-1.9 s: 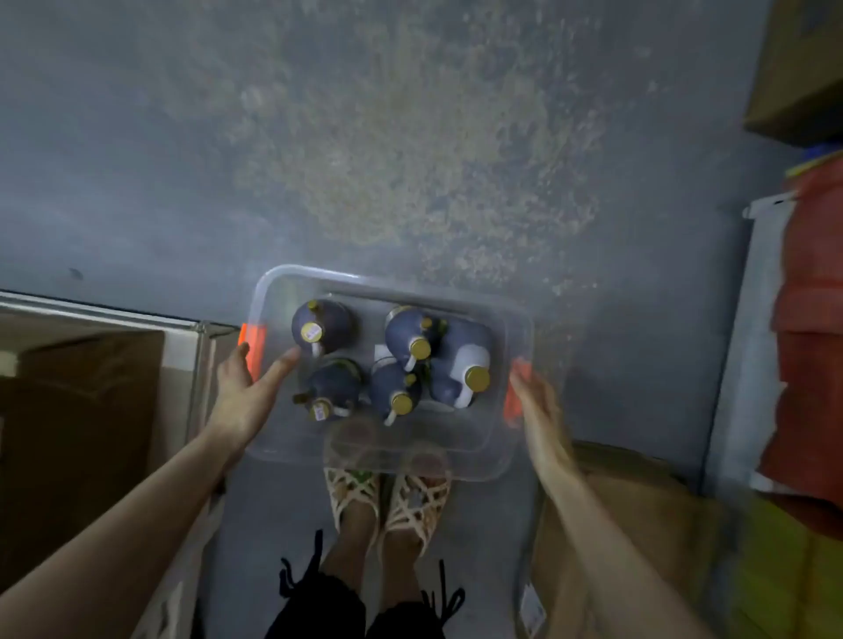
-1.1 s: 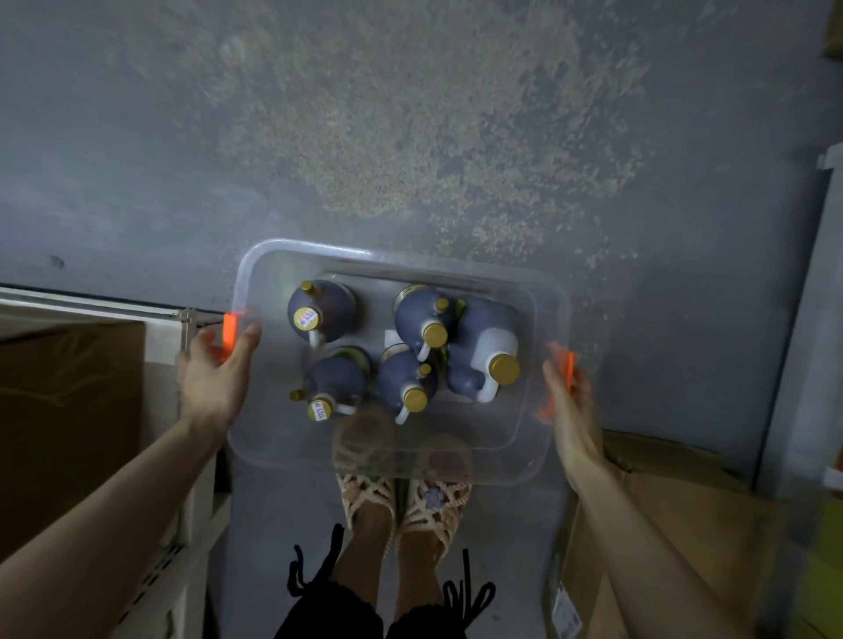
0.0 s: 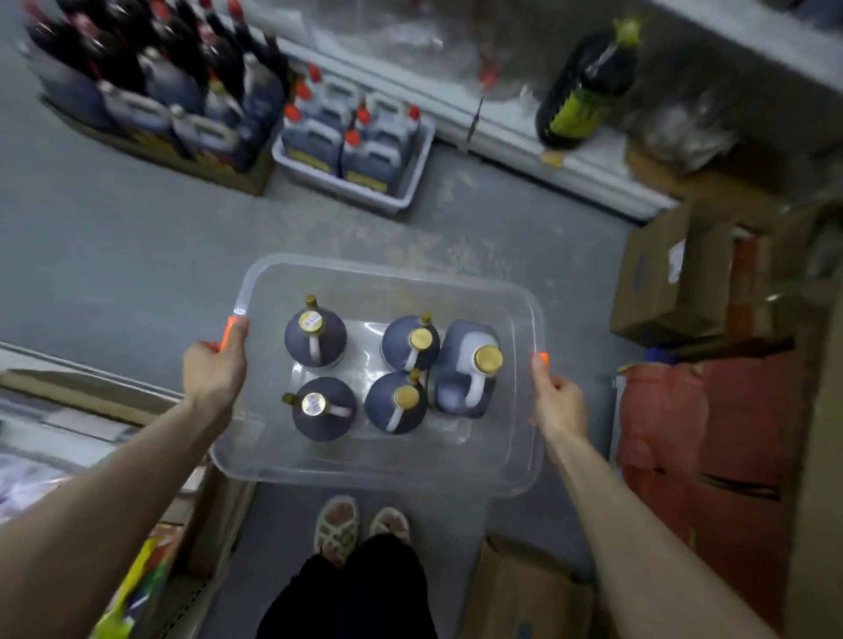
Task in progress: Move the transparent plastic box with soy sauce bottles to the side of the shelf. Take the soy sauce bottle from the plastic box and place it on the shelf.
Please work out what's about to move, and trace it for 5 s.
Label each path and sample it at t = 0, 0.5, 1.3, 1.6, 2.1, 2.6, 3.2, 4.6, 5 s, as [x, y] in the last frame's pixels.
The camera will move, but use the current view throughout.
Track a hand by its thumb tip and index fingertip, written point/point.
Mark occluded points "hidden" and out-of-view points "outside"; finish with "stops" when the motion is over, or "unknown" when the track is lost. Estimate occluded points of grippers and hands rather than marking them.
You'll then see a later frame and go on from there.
transparent plastic box with orange latches: [382, 374] outside outside outside outside outside outside outside outside
gold-capped soy sauce jug with red and yellow label: [410, 344] outside outside outside outside outside outside outside outside
gold-capped soy sauce jug with red and yellow label: [395, 402] [254, 66] outside outside outside outside outside outside outside
left hand: [243, 314]/[240, 366] outside unknown
right hand: [538, 351]/[532, 398] outside outside outside outside outside outside outside outside

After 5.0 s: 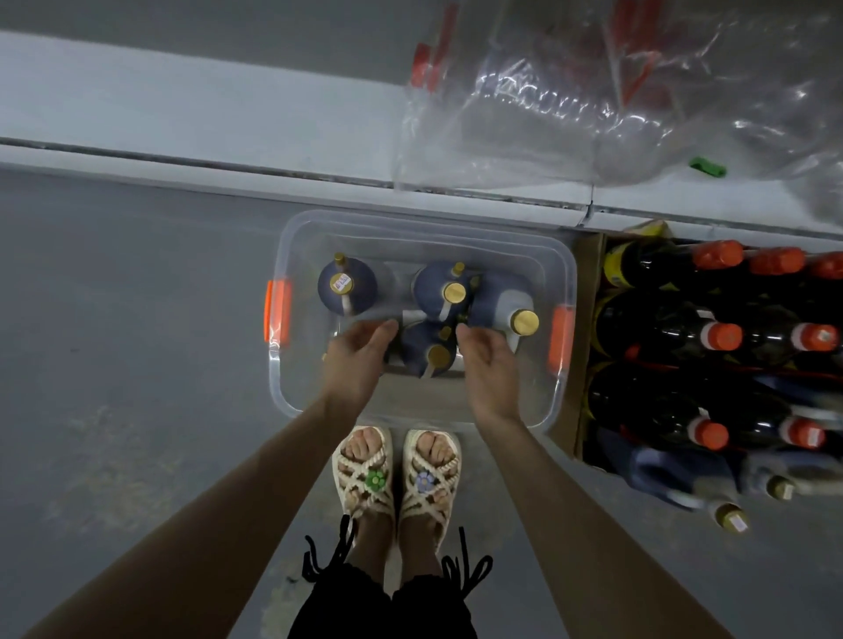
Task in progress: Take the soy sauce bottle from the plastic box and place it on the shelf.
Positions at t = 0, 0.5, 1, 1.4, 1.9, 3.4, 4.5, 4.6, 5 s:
gold-capped soy sauce jug with red and yellow label: [443, 290] [435, 289] [434, 275] hidden hidden hidden hidden hidden hidden
left hand: [389, 318]/[398, 325] [388, 295]/[393, 297] [375, 281]/[379, 282] unknown
right hand: [459, 326]/[461, 330] [442, 284]/[448, 287] [443, 252]/[441, 250] unknown

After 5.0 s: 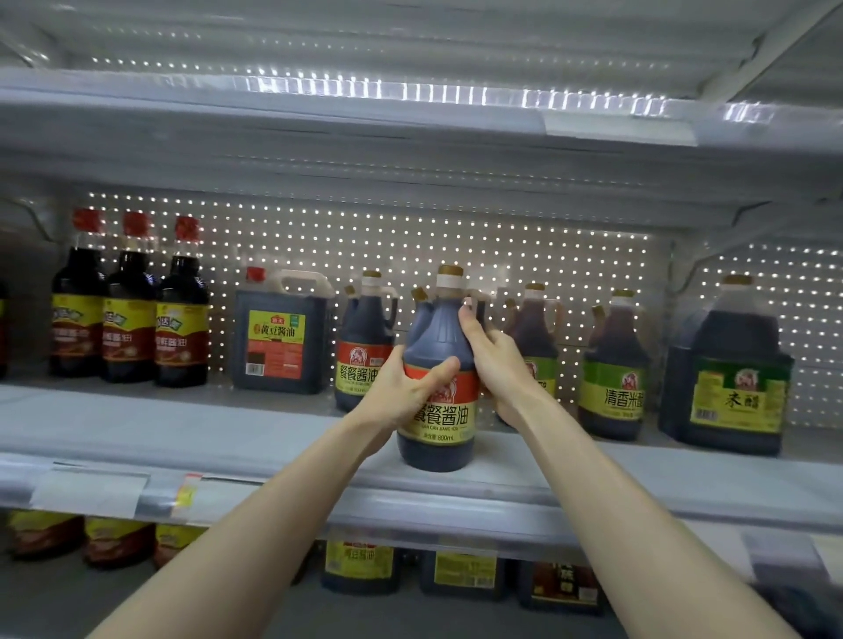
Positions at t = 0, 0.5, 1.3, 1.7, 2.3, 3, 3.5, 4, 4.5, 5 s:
left hand: [455, 361]/[435, 348] [420, 356]/[418, 350] [420, 368]/[416, 352] [423, 369]/[416, 354] [405, 345]/[394, 332] unknown
right hand: [459, 307]/[449, 330] [464, 362]/[463, 352] [462, 371]/[463, 356] [465, 372]/[467, 356] [473, 354]/[495, 330] outside unknown

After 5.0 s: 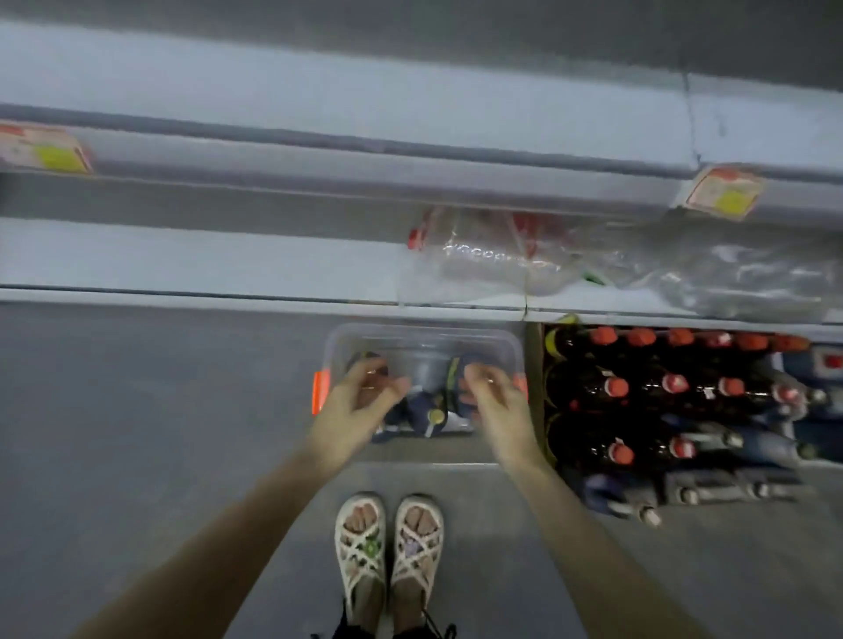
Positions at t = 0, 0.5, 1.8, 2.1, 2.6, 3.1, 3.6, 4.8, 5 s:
gold-capped soy sauce jug with red and yellow label: [427, 411] [427, 411] [533, 383] hidden hidden hidden hidden hidden hidden
left hand: [401, 382]/[395, 368] [405, 408]/[397, 398] [506, 373]/[485, 343] unknown
right hand: [461, 360]/[456, 367] [436, 414]/[435, 416] [564, 340]/[561, 345] unknown

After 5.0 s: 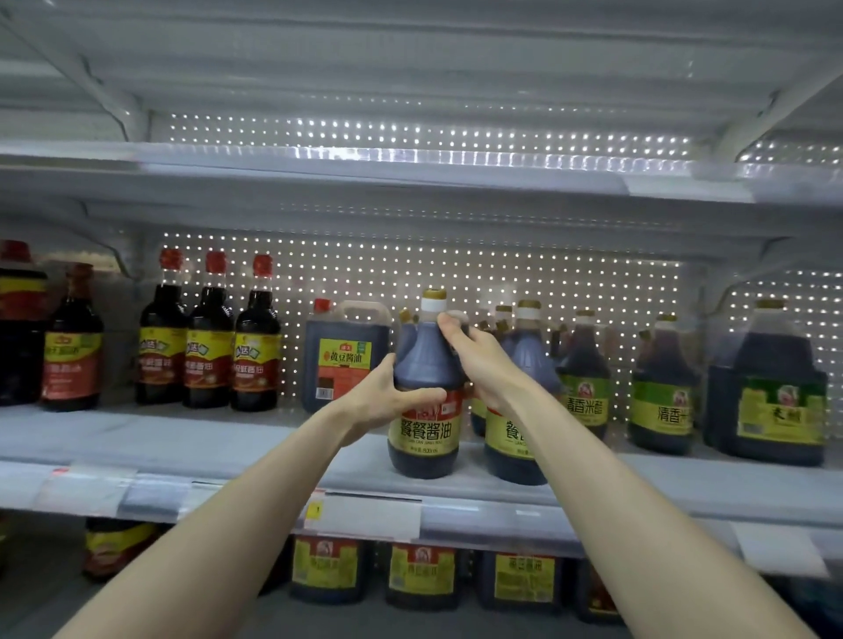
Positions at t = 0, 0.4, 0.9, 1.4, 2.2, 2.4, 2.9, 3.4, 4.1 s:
left hand: [450, 396]/[426, 361] [441, 391]/[419, 371] [402, 379]/[412, 379] [406, 387]/[410, 380] [408, 385]/[409, 379] [407, 384]/[405, 375] [383, 404]/[370, 379] [319, 585]/[314, 515] outside
right hand: [437, 311]/[431, 324] [446, 321]/[445, 337] [452, 394]/[449, 383] [449, 393]/[453, 378] [453, 392]/[453, 377] [453, 390]/[460, 373] [435, 396]/[455, 376] [406, 556]/[416, 530] outside

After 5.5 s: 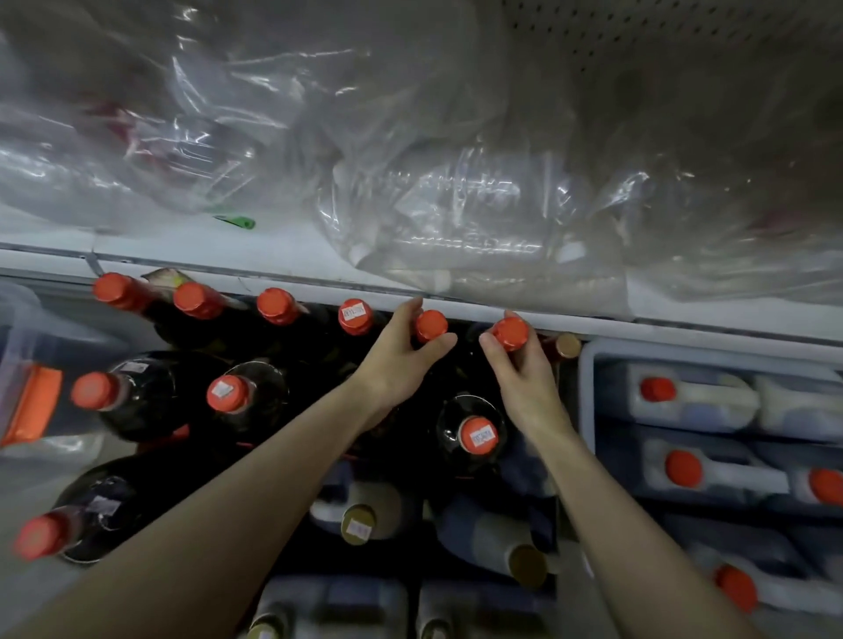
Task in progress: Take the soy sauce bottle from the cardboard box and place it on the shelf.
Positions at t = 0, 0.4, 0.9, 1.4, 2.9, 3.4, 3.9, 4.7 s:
tall dark soy sauce bottle with red cap: [490, 358] [486, 355] [584, 318] hidden hidden hidden hidden hidden
left hand: [454, 336]/[423, 295] [448, 325]/[437, 314] [488, 195]/[449, 195] unknown
right hand: [482, 336]/[496, 309] [479, 334]/[484, 325] [622, 200]/[619, 213] unknown

